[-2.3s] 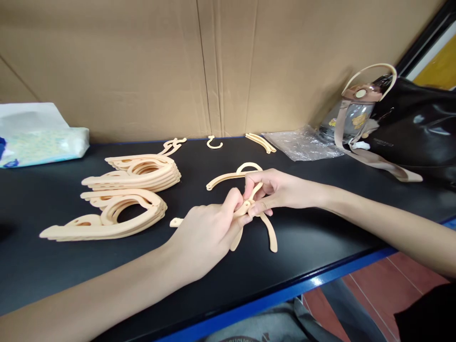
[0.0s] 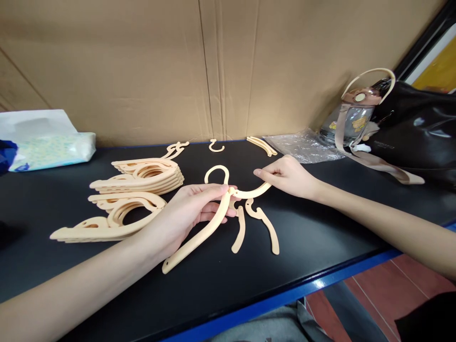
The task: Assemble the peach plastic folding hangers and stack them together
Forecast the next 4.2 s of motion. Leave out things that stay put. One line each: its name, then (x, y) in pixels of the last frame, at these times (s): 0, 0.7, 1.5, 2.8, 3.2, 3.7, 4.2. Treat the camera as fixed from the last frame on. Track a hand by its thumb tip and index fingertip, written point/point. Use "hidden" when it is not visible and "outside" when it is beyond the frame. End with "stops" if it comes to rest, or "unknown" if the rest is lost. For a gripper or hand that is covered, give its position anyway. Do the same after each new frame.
peach hanger hook: (224, 169) (229, 173) (228, 170) (232, 167) stops
peach long hanger arm: (203, 235) (205, 241) (206, 241) (211, 246) (208, 243) stops
left hand: (232, 186)/(240, 192) (237, 192)/(247, 192) (233, 191)/(243, 187) (244, 193)/(248, 195) (239, 191)/(245, 187) stops

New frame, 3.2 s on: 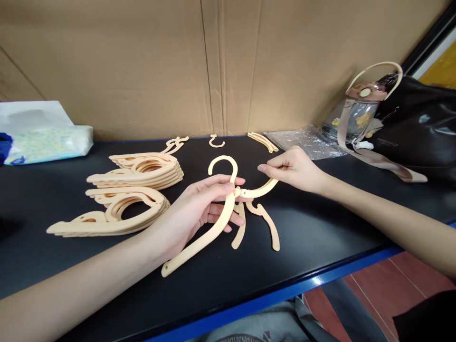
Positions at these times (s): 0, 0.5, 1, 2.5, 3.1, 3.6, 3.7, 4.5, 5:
peach hanger hook: (231, 160) (232, 160) (233, 160) (233, 161) (233, 160) (228, 139) (238, 125) (249, 135) (251, 134)
peach long hanger arm: (207, 238) (207, 237) (207, 237) (206, 239) (206, 238) (216, 206) (234, 172) (226, 168) (230, 170)
peach long hanger arm: (264, 190) (264, 190) (264, 190) (265, 192) (265, 190) (258, 172) (264, 161) stops
left hand: (239, 186)/(245, 183) (238, 187)/(247, 181) (238, 186)/(247, 180) (244, 187)/(248, 186) (242, 184)/(246, 184) (234, 176)/(236, 170) (232, 175)/(234, 172) (221, 176)/(221, 171) (221, 190)/(218, 174)
right hand: (259, 167)/(290, 173) (259, 167)/(290, 174) (259, 166)/(291, 174) (254, 164)/(287, 179) (254, 162)/(288, 178) (259, 152)/(285, 174) (265, 145)/(287, 167) (268, 165)/(271, 169) (266, 163)/(275, 164)

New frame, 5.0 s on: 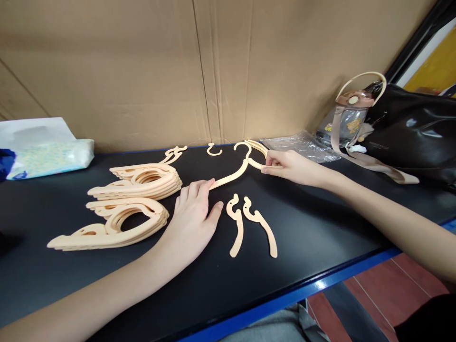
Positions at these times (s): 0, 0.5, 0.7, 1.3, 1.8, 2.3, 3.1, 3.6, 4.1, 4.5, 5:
peach hanger hook: (247, 144) (249, 155) (251, 154) (256, 152) stops
peach long hanger arm: (228, 179) (234, 180) (238, 180) (248, 183) stops
peach long hanger arm: (260, 167) (262, 170) (265, 170) (274, 170) (276, 169) (287, 169) (287, 169) (287, 169) (287, 169) (287, 169) (299, 169)
peach notched hanger end piece: (239, 224) (239, 224) (239, 224) (239, 224) (236, 220) (234, 205) (236, 208) (242, 217) (242, 218) (228, 208) (220, 205)
left hand: (219, 199)/(217, 182) (227, 202)/(220, 182) (229, 203)/(224, 184) (228, 208)/(234, 187) (234, 228)/(238, 206) (222, 227)/(231, 222) (219, 207)/(225, 198) (235, 216)/(227, 229) (235, 217)/(226, 229) (222, 211)/(218, 219) (228, 208)/(214, 211)
right hand: (262, 170)/(271, 171) (268, 172)/(271, 174) (271, 170)/(270, 174) (282, 168)/(277, 173) (264, 171)/(258, 170) (246, 199)/(241, 201) (245, 202)/(245, 204) (245, 219)/(244, 222) (246, 220)/(243, 223) (255, 178)/(258, 195) (252, 183)/(247, 181)

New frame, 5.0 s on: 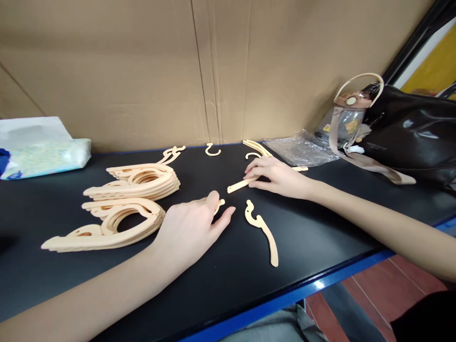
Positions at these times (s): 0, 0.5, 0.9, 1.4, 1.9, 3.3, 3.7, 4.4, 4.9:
peach hanger hook: (256, 154) (252, 163) (254, 159) (254, 157) (255, 156) (256, 161) (258, 159) (257, 159) (251, 163)
peach long hanger arm: (243, 183) (241, 195) (242, 196) (242, 198) (241, 198) (240, 199) (242, 201) (244, 201) (239, 194)
peach notched hanger end piece: (218, 205) (216, 204) (218, 204) (222, 204) (222, 204) hidden hidden (237, 188) (234, 187)
left hand: (226, 208)/(212, 212) (228, 207)/(210, 212) (230, 207)/(211, 214) (229, 208)/(213, 215) (229, 208)/(213, 216) (228, 209)/(215, 217) (231, 212)/(220, 214) (220, 198)/(231, 190) (231, 204)/(229, 199)
right hand: (250, 184)/(246, 182) (248, 198)/(246, 197) (248, 200)/(245, 198) (249, 201)/(247, 199) (249, 200)/(247, 198) (249, 200)/(245, 200) (252, 204)/(246, 201) (254, 204)/(247, 200) (247, 196)/(244, 193)

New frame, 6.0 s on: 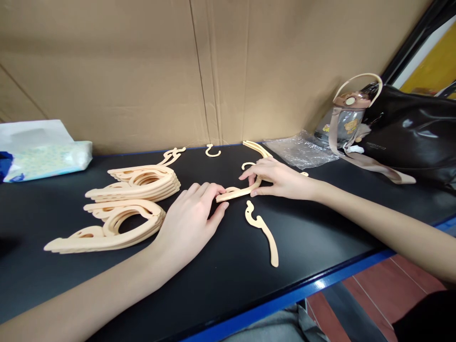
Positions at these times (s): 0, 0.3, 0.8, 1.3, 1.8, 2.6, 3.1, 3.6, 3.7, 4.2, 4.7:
peach hanger hook: (249, 163) (247, 163) (233, 177) (225, 178) (225, 180) (232, 192) (228, 189) (228, 191) (227, 191) hidden hidden
peach long hanger arm: (238, 193) (240, 193) (222, 188) (208, 183) (207, 178) (216, 179) (220, 179) (222, 178) (222, 178) (212, 184) (211, 184)
peach long hanger arm: (303, 174) (284, 180) (255, 188) (248, 192) (242, 196) (238, 199) (233, 197) (239, 206) (239, 206) (247, 204) (251, 203)
peach notched hanger end piece: (233, 189) (232, 189) (218, 185) (207, 176) (213, 175) (225, 178) (226, 180) (226, 181) (226, 181) stops
peach notched hanger end piece: (266, 230) (266, 230) (266, 230) (266, 230) (266, 230) (268, 184) (263, 177) (267, 192) (267, 192) (267, 184) (269, 196)
left hand: (222, 201)/(223, 198) (219, 199)/(221, 196) (227, 204)/(222, 204) (230, 206)/(232, 192) (231, 207)/(228, 203) (210, 207)/(237, 201) (229, 207)/(230, 201) (228, 204)/(222, 189) (229, 204)/(222, 188) (253, 214)/(249, 194) (255, 203)/(256, 207)
right hand: (249, 196)/(242, 183) (252, 193)/(246, 168) (249, 197)/(241, 191) (245, 198)/(236, 197) (248, 218)/(254, 211) (274, 187)/(276, 187) (266, 178)/(256, 181) (269, 193)/(256, 203) (269, 195)/(256, 204) (275, 182)/(264, 180) (268, 200)/(268, 200)

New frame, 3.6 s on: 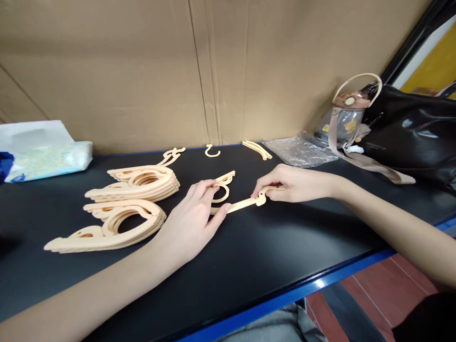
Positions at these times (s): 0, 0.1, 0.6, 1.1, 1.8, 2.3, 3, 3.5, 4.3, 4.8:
peach hanger hook: (227, 191) (226, 191) hidden hidden (224, 185) (225, 181) (225, 178) (223, 177) (226, 175) (229, 176)
peach long hanger arm: (221, 179) (220, 179) (210, 184) (210, 184) (210, 183) (209, 180) (198, 179) (189, 183) (191, 181) (193, 180)
peach long hanger arm: (237, 206) (237, 206) (245, 204) (249, 203) (246, 204) (246, 204) (246, 204) (246, 203) (247, 206) (247, 207)
peach notched hanger end piece: (225, 181) (225, 181) (221, 181) (221, 182) (222, 181) (220, 175) (205, 171) (194, 175) (194, 171) (196, 170)
peach notched hanger end piece: (266, 192) (266, 192) (266, 185) (267, 196) (275, 197) (275, 200) (276, 202) (275, 201) (275, 207) (278, 209)
left hand: (226, 204)/(221, 190) (228, 205)/(221, 189) (251, 214)/(248, 194) (254, 203)/(255, 207) (257, 207)/(254, 207) (263, 209)/(267, 194) (262, 209)/(266, 199) (263, 207)/(266, 194) (264, 210)/(269, 207) (264, 213)/(269, 209)
right hand: (267, 193)/(255, 204) (268, 195)/(255, 204) (274, 183)/(263, 181) (267, 200)/(266, 201) (272, 206)/(269, 203) (274, 210)/(271, 208) (278, 211)/(275, 210) (277, 208)/(275, 209) (278, 217)/(278, 218) (277, 222)/(279, 222)

